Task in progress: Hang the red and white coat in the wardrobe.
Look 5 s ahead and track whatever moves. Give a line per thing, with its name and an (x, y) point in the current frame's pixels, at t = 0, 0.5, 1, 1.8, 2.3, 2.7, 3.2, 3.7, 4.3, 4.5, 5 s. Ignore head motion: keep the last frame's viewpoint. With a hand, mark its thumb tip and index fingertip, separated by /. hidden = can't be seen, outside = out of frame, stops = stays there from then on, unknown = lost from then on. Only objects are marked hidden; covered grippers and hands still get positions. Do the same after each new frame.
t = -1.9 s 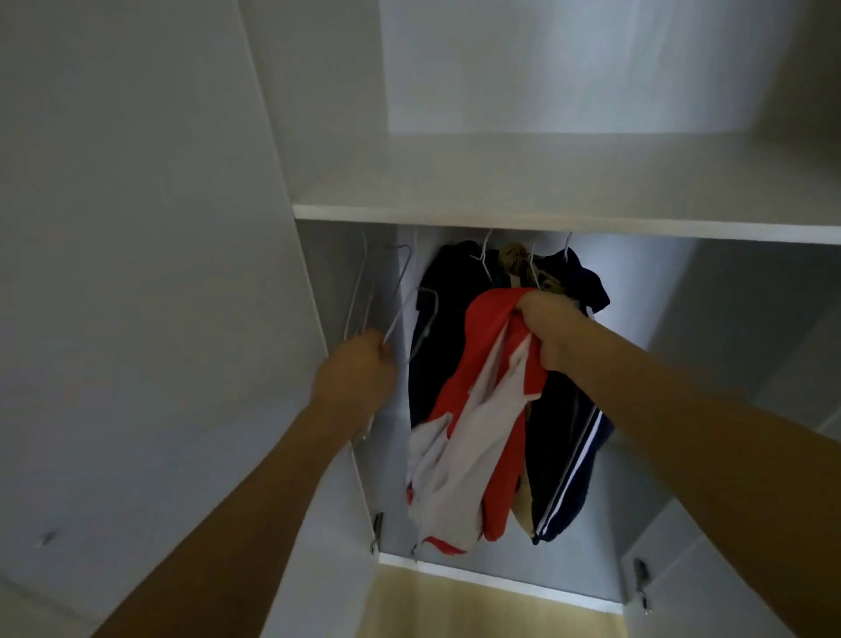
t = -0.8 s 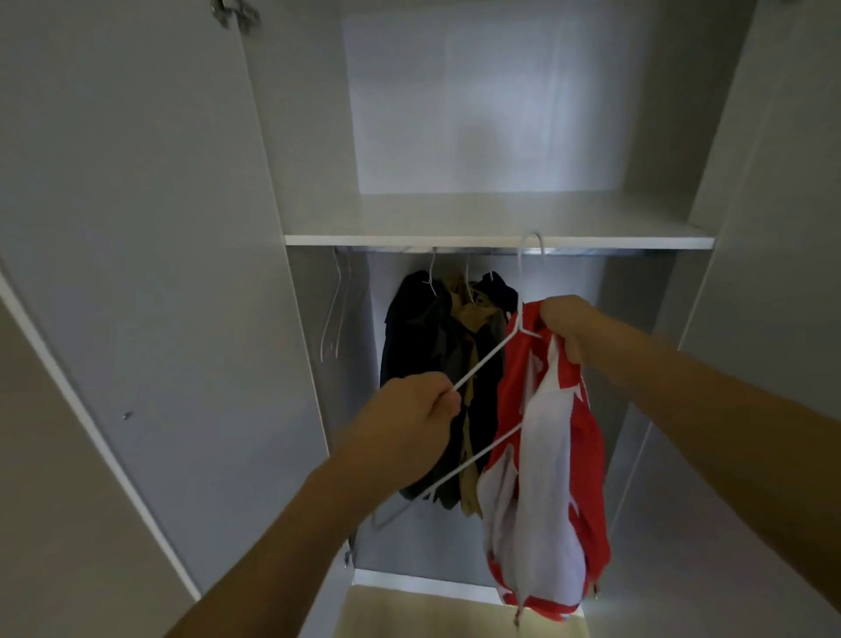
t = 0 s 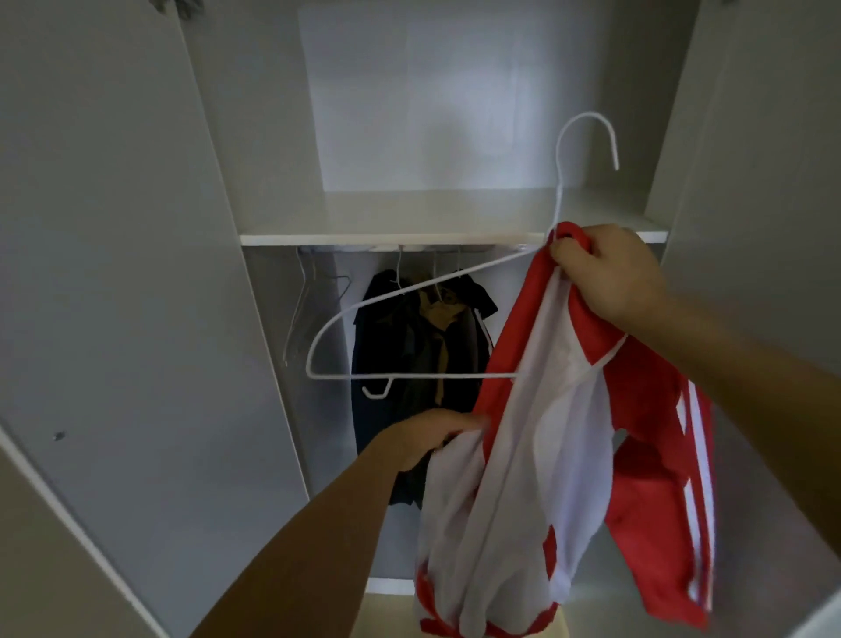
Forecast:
red and white coat: (559, 434) (564, 457) (484, 398) (497, 387) (551, 392) (567, 416) (501, 455) (503, 495) (511, 542) (500, 526) (510, 520)
white clothes hanger: (506, 296) (556, 309) (534, 230) (559, 208) (614, 200) (678, 225) (590, 363) (572, 379) (533, 415) (564, 409) (568, 422)
left hand: (495, 425)/(492, 431) (431, 322)/(438, 326) (522, 210)/(511, 230) (439, 437)/(433, 441) (531, 501)/(518, 474) (527, 488)/(528, 486) (509, 345)/(506, 317) (479, 401)/(481, 370) (484, 412)/(481, 400) (468, 408)/(467, 370) (470, 416)/(433, 386)
right hand: (554, 235)/(567, 277) (572, 276)/(600, 300) (494, 287)/(529, 258) (535, 227)/(548, 238) (585, 226)/(606, 214) (618, 247)/(622, 250) (580, 408)/(551, 373) (533, 401)/(526, 409) (494, 459)/(501, 440) (530, 428)/(531, 444) (534, 429)/(544, 463)

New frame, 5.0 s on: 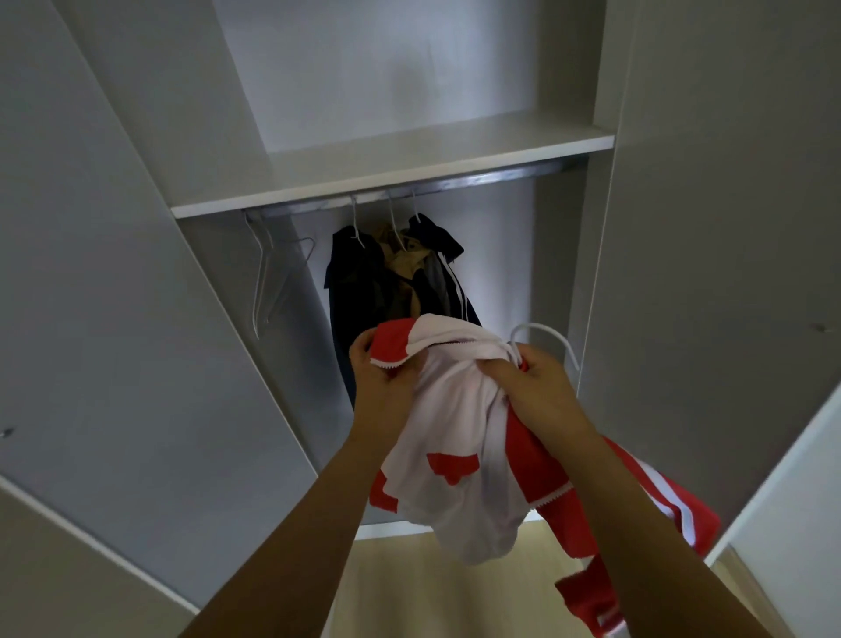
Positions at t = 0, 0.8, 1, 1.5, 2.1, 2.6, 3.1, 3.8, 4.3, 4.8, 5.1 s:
red and white coat: (470, 441) (482, 449) (490, 447) (468, 462) (486, 469) (481, 498) (485, 488) (494, 512) stops
white clothes hanger: (515, 339) (546, 380) (559, 382) (532, 402) (552, 396) (513, 385) (542, 395) (522, 401) (519, 398) (516, 401) (525, 384)
left hand: (424, 350)/(385, 328) (423, 429)/(419, 436) (387, 424)/(397, 429) (447, 348)/(447, 352) (489, 350)/(494, 358) (455, 373)/(451, 372) (458, 379)/(455, 375) (473, 389)/(481, 391) (479, 394)/(489, 395) (478, 415)/(478, 417) (473, 415)/(475, 419)
right hand: (482, 352)/(497, 382) (523, 376)/(524, 392) (532, 383)/(535, 392) (496, 401)/(500, 405) (508, 401)/(506, 353) (482, 409)/(483, 419) (501, 409)/(498, 388) (495, 408)/(484, 424) (498, 411)/(487, 433) (493, 414)/(486, 431) (505, 412)/(503, 410)

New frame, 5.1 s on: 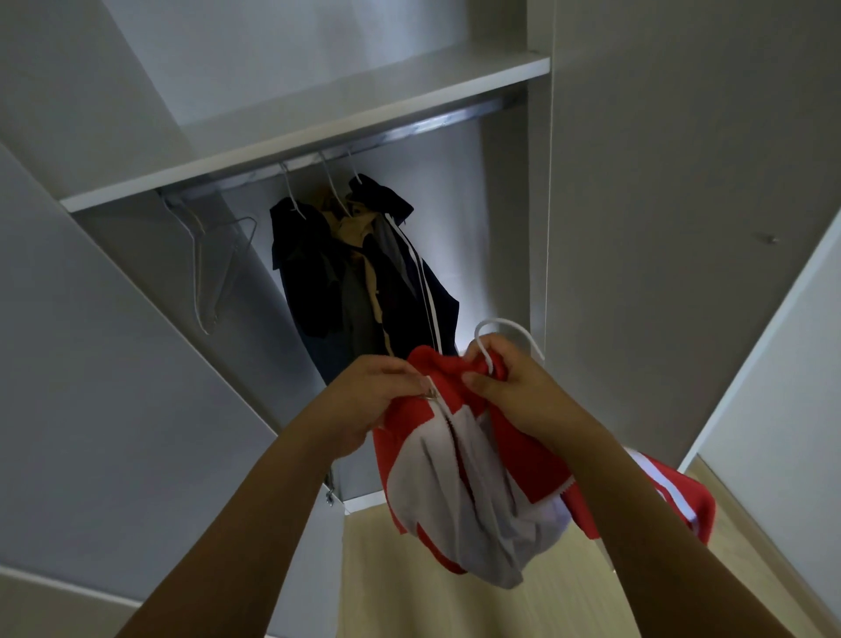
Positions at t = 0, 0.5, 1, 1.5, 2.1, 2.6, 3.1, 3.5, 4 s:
red and white coat: (467, 474) (469, 471) (471, 479) (467, 481) (453, 421) (471, 427) (468, 410) (455, 440) (459, 425)
white clothes hanger: (481, 342) (462, 365) (455, 364) (457, 363) (515, 339) (513, 315) (494, 287) (479, 260) (469, 268)
left hand: (431, 383)/(434, 387) (439, 377)/(436, 385) (438, 375)/(442, 386) (435, 376)/(441, 384) (310, 340)/(321, 355) (417, 369)/(413, 387) (435, 370)/(428, 389) (429, 387)/(425, 389) (385, 380)/(380, 365)
right hand: (465, 374)/(461, 373) (431, 389)/(460, 408) (441, 395)/(455, 408) (442, 394)/(441, 399) (490, 369)/(503, 378) (494, 349)/(501, 349) (471, 322)/(473, 329) (461, 289)/(455, 294) (452, 317)/(445, 299)

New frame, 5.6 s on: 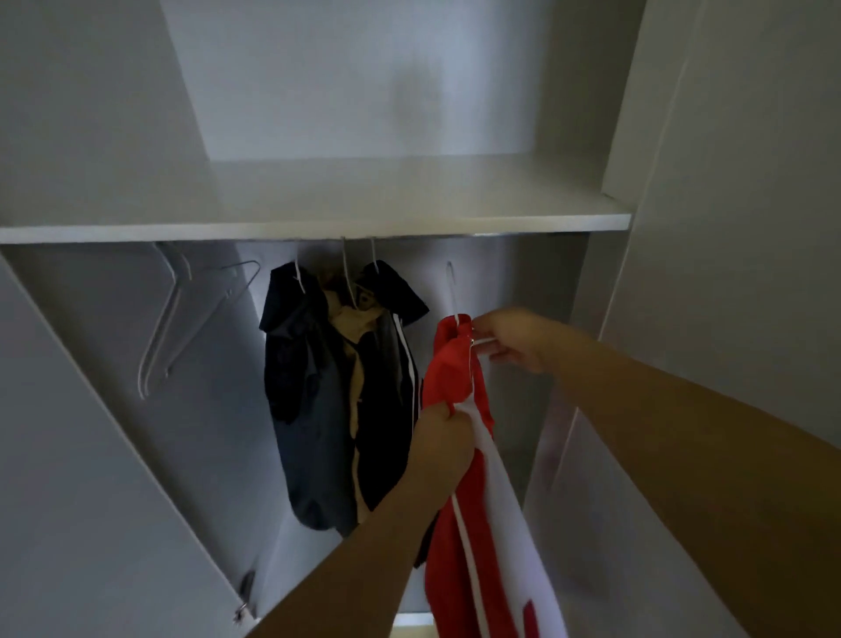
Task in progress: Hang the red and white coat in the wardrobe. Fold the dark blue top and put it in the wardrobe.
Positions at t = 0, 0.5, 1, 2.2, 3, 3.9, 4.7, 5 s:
red and white coat: (480, 500) (456, 395) (448, 388) (445, 352) stops
white clothes hanger: (455, 303) (420, 255) (422, 278) hidden hidden hidden hidden hidden
right hand: (472, 330)/(465, 335) (445, 265)/(441, 273) (461, 303)/(465, 284) unknown

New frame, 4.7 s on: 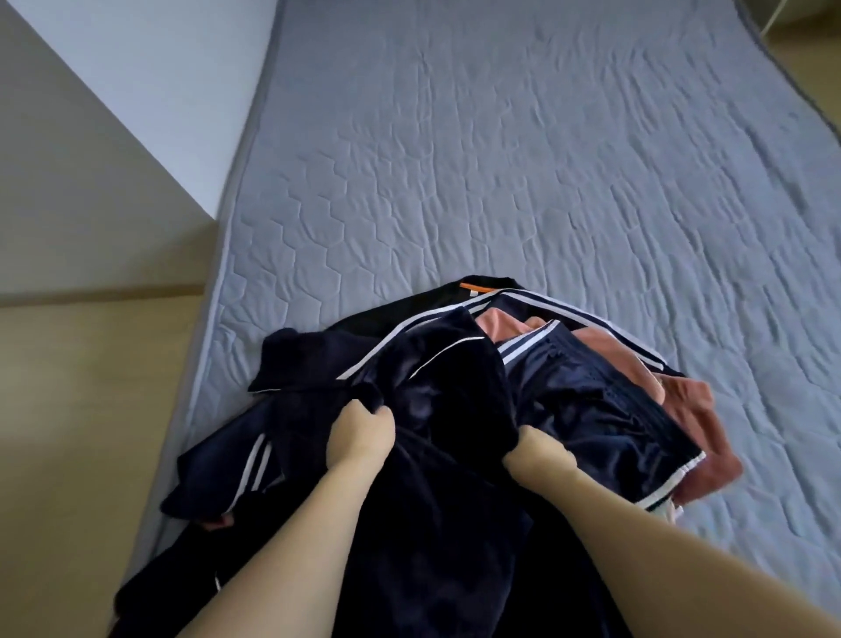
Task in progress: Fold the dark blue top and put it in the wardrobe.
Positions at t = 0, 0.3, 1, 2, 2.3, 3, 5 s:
dark blue velvet top: (434, 487) (469, 502) outside hidden hidden outside (783, 262)
left hand: (377, 409)/(369, 414) (389, 422)/(375, 417) unknown
right hand: (506, 453)/(515, 444) (621, 388)/(584, 373) unknown

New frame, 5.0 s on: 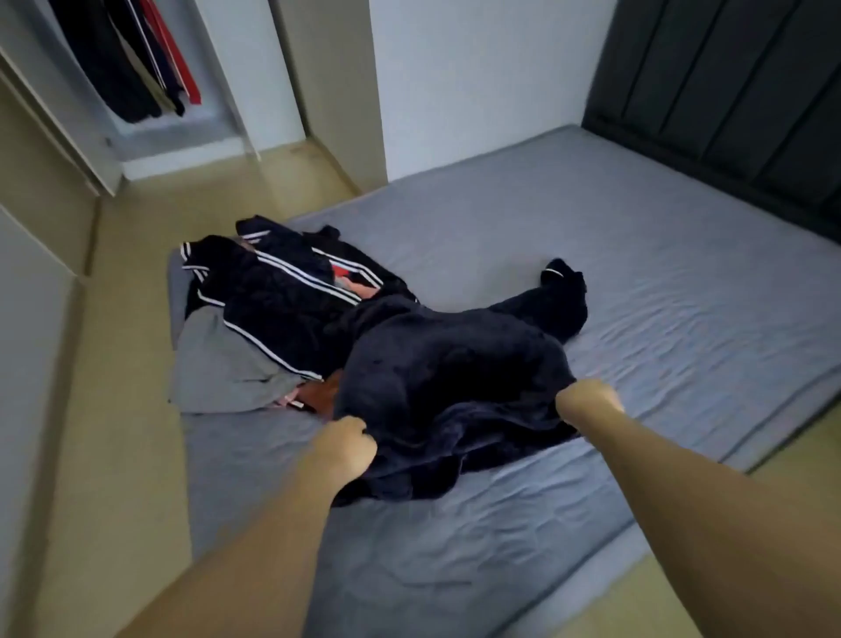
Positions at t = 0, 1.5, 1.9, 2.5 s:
dark blue velvet top: (453, 381) (365, 549) (394, 534) (519, 471)
left hand: (363, 438)/(362, 444) (294, 582)/(298, 584) (372, 540)/(382, 532) (552, 578)/(540, 571)
right hand: (570, 405)/(574, 408) (306, 463)/(313, 440) (363, 350)/(349, 345) (535, 429)/(548, 416)

